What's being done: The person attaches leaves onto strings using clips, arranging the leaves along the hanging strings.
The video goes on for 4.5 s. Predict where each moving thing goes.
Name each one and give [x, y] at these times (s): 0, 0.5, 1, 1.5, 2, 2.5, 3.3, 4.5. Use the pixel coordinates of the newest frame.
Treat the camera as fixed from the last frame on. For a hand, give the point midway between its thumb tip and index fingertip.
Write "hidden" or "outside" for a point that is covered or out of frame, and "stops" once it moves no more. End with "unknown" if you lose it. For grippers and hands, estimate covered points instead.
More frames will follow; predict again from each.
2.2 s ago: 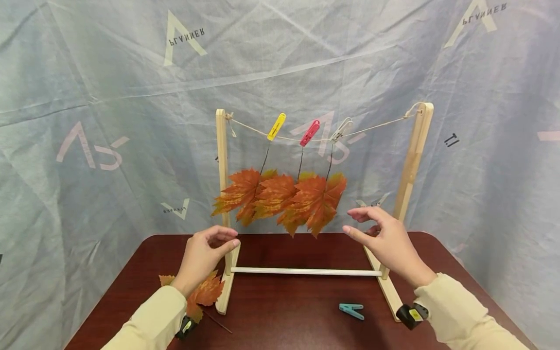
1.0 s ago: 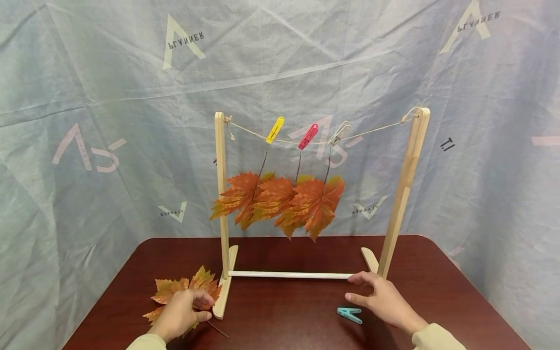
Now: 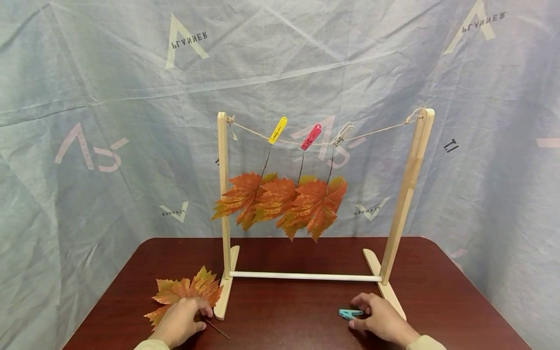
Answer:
teal clothespin: [351, 315] [350, 315] [350, 313] [345, 308] [345, 292] [345, 280] [356, 245] hidden
orange maple leaf: [185, 295] [184, 294] [185, 294] [185, 297] [185, 326] [213, 335] [269, 332] hidden
left hand: [220, 320] [221, 321] [219, 321] [224, 312] [233, 307] [247, 303] [287, 285] unknown
right hand: [359, 311] [361, 316] [361, 314] [357, 311] [356, 293] [355, 275] [366, 240] unknown

